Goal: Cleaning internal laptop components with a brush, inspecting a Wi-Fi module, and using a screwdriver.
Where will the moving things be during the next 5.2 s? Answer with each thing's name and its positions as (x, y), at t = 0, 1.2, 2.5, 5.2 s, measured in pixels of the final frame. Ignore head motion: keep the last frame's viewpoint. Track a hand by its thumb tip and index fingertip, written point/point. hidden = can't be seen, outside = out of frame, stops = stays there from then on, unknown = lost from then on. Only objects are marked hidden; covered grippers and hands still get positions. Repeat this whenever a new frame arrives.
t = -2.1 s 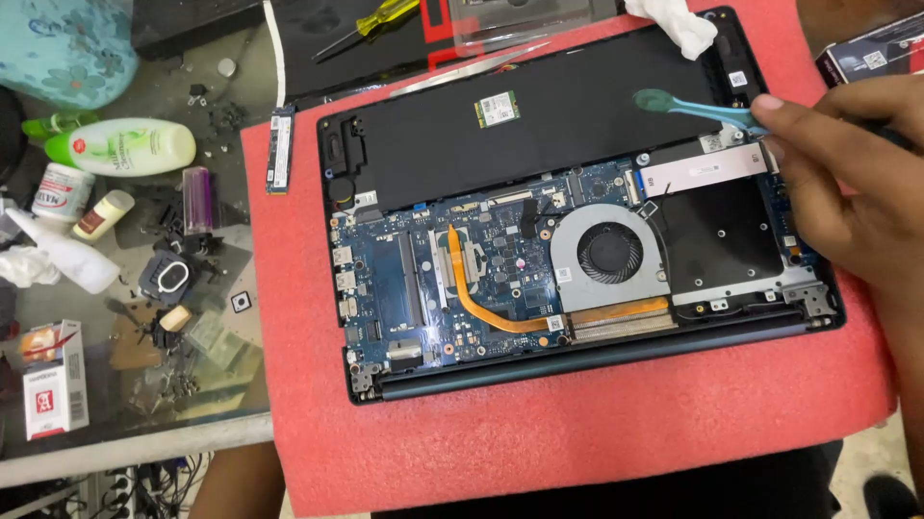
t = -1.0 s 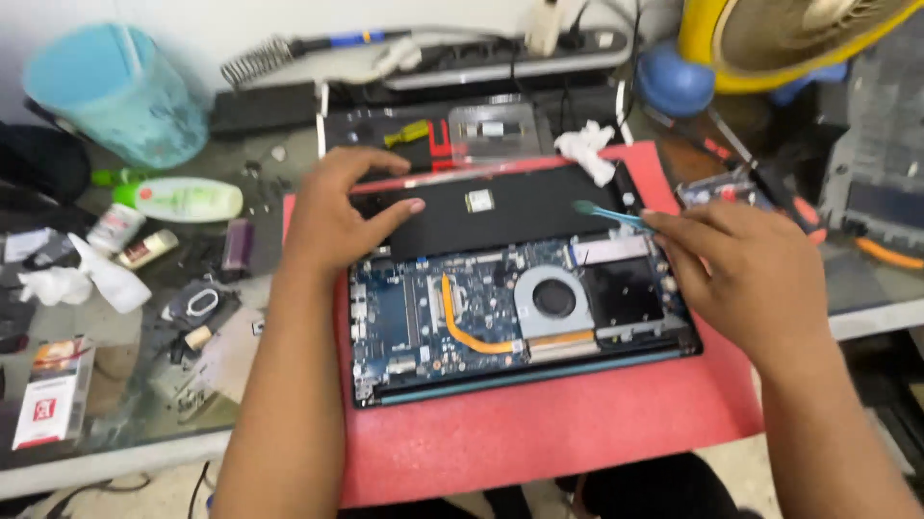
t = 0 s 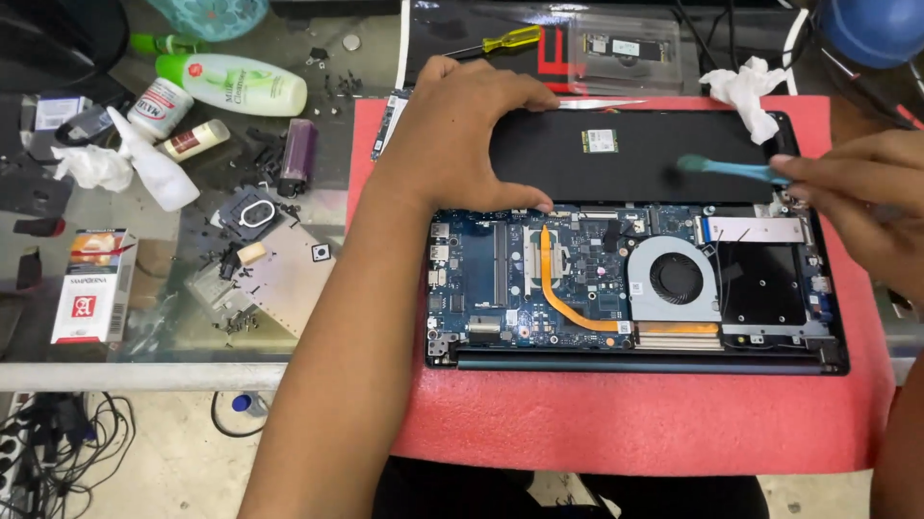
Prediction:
blue toothbrush with green head: (754, 172) (749, 222) (679, 460) (765, 241)
left hand: (551, 214)/(556, 107) (555, 209)/(565, 108) (562, 159)/(564, 51) (566, 220)/(567, 118)
right hand: (789, 193)/(769, 164) (786, 231)/(770, 216) (722, 466)/(684, 482) (796, 257)/(804, 238)

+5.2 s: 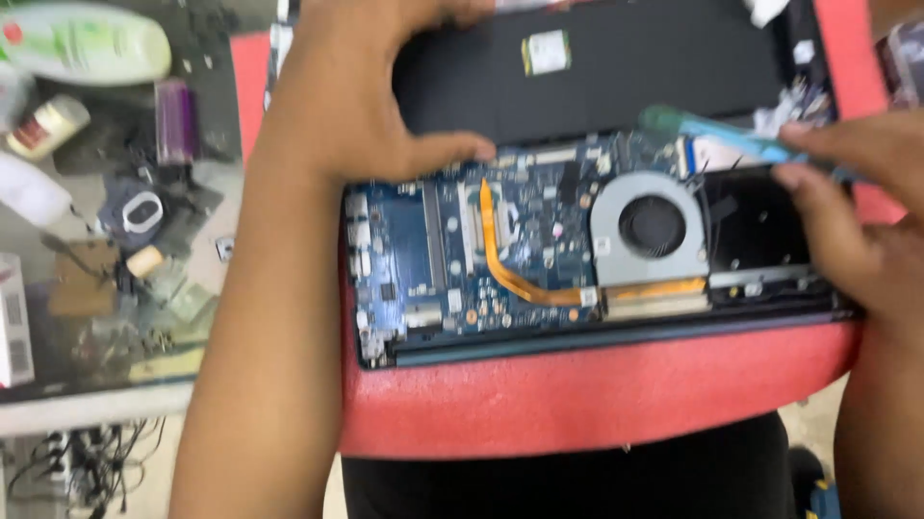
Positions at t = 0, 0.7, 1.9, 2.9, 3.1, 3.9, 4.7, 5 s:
blue toothbrush with green head: (751, 143) (747, 154) (742, 145) (728, 148) (731, 144) (741, 131) (788, 128) (793, 124)
left hand: (497, 154)/(476, 14) (494, 157)/(488, 0) (492, 159)/(482, 1) (488, 160)/(482, 2) (491, 160)/outside (490, 160)/(484, 6) (486, 156)/(493, 6) (480, 151)/outside
right hand: (788, 158)/(799, 132) (777, 165)/(783, 151) (770, 155)/(781, 148) (763, 156)/(762, 156) (765, 155)/(771, 148) (775, 140)/(780, 138) (829, 143)/(837, 145) (836, 148)/(848, 155)

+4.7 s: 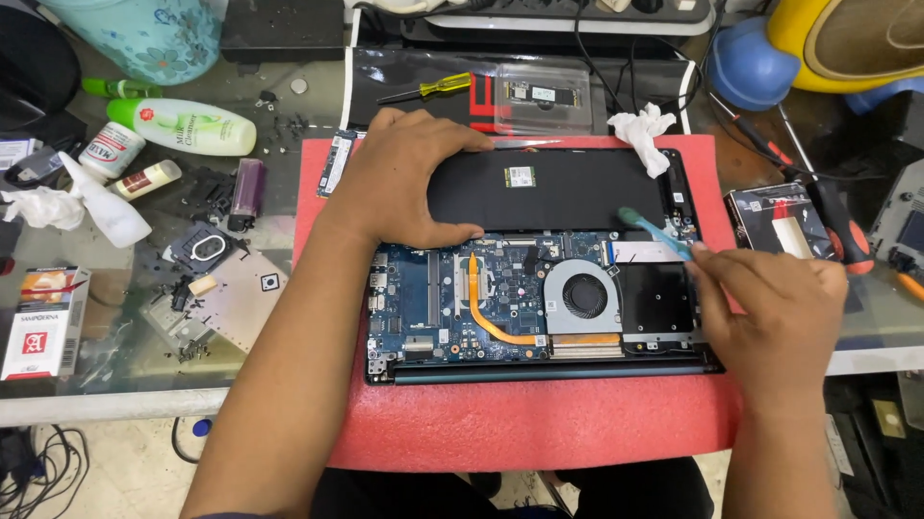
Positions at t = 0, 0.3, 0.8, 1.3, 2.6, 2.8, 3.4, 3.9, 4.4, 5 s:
blue toothbrush with green head: (670, 242) (672, 240) (669, 214) (655, 165) (607, 144) (604, 145) (573, 150) (574, 138) (576, 132) (586, 117)
small Wi-Fi card: (520, 176) (520, 176) (520, 176) (521, 179) (491, 129) (487, 134) (497, 134) (497, 140) (502, 136) (498, 124)
left hand: (476, 238)/(489, 149) (472, 234)/(489, 141) (484, 225)/(488, 140) (499, 181)/(547, 177) (482, 133)/(486, 94) (477, 138)/(479, 90) (488, 144)/(492, 76) (504, 160)/(501, 81) (506, 156)/(464, 42) (502, 146)/(463, 46)
right hand: (694, 254)/(697, 256) (698, 258)/(704, 263) (694, 230)/(697, 224) (657, 173)/(656, 157) (620, 153)/(620, 144) (628, 158)/(614, 134) (598, 159)/(583, 141) (587, 148)/(578, 127) (587, 141)/(578, 120) (601, 125)/(592, 107)

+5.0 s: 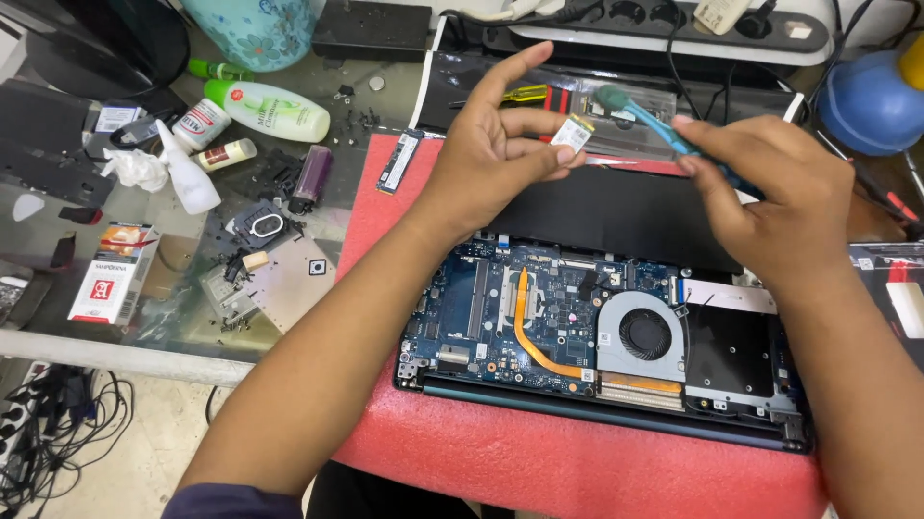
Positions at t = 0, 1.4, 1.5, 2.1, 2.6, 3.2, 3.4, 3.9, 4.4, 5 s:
blue toothbrush with green head: (671, 137) (639, 152) (650, 141) (647, 153) (660, 142) (651, 154) (655, 146) (654, 151) (660, 144) (648, 157)
left hand: (573, 158)/(547, 51) (567, 165)/(551, 85) stops
right hand: (688, 148)/(681, 127) (664, 168)/(647, 144) (671, 160)/(658, 139) (667, 167)/(657, 148) (683, 156)/(673, 135) (669, 166)/(660, 147) (681, 161)/(667, 139) (677, 164)/(662, 141) (681, 155)/(670, 140) (670, 168)/(657, 149)

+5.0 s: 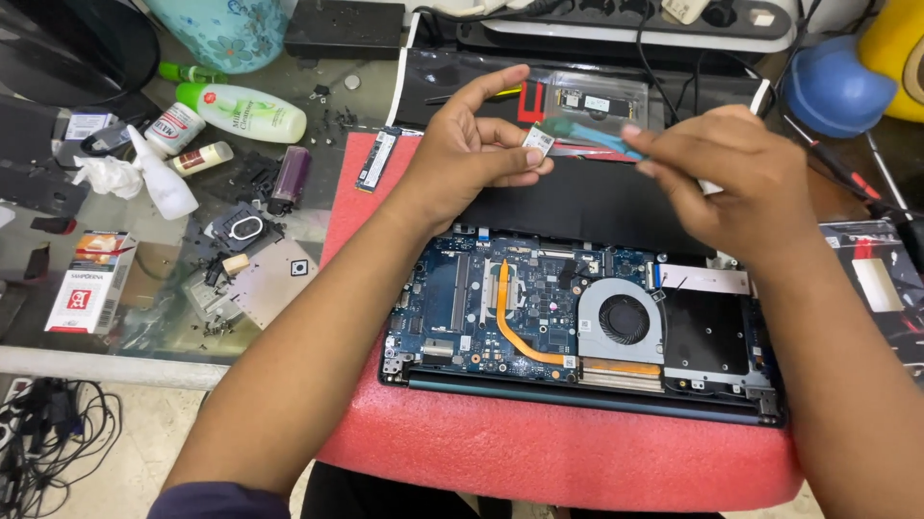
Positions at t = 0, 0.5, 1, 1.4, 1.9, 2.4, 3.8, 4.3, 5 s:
blue toothbrush with green head: (621, 146) (623, 143) (622, 136) (631, 148) (623, 146) (644, 153) (634, 143) (622, 147) (636, 138)
right hand: (643, 156)/(629, 138) (641, 157)/(632, 136) (646, 150)/(628, 129) (663, 150)/(643, 143) (653, 151)/(637, 142) (671, 157)/(655, 148) (667, 147)/(645, 139) (655, 154)/(632, 141) (668, 147)/(643, 128)

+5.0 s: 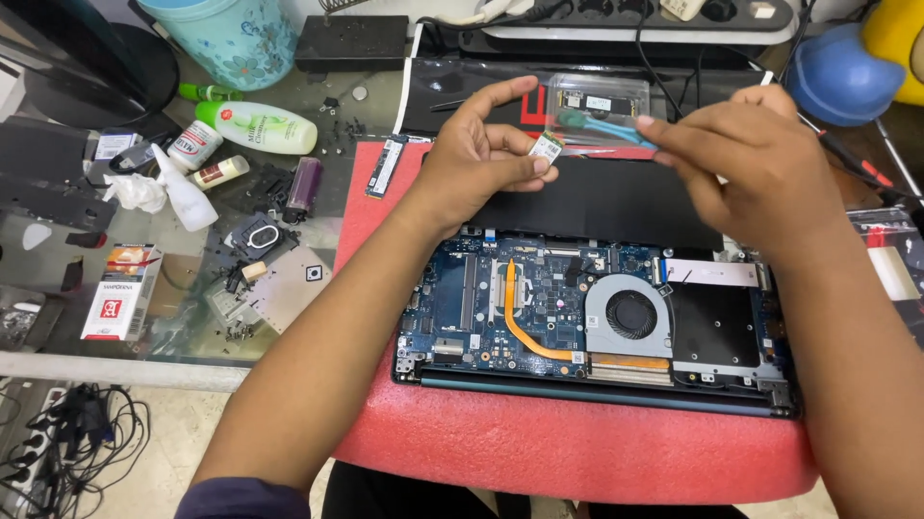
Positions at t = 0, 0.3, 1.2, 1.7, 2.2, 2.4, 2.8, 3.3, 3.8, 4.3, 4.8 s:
blue toothbrush with green head: (634, 136) (629, 140) (619, 148) (625, 143) (626, 138) (620, 149) (642, 139) (656, 121) (671, 136) (654, 160) (651, 144)
small Wi-Fi card: (546, 148) (544, 149) (543, 152) (544, 151) (544, 151) (545, 155) (545, 149) (534, 137) (591, 191) (595, 195) (539, 147)
left hand: (549, 168)/(534, 85) (548, 169)/(533, 87) (549, 170)/(532, 85) (549, 170)/(533, 84) (548, 173)/(534, 84) (550, 173)/(535, 84) (547, 171)/(532, 83) (529, 146)/(539, 130) (578, 191)/(588, 200) (595, 211)/(596, 207) (551, 172)/(530, 101)
right hand: (666, 143)/(640, 125) (664, 145)/(638, 133) (652, 150)/(627, 140) (659, 143)/(636, 134) (658, 140)/(637, 130) (647, 155)/(628, 142) (670, 138)/(654, 131) (685, 128)/(670, 109) (623, 211)/(620, 161) (606, 222)/(610, 181) (680, 147)/(670, 149)

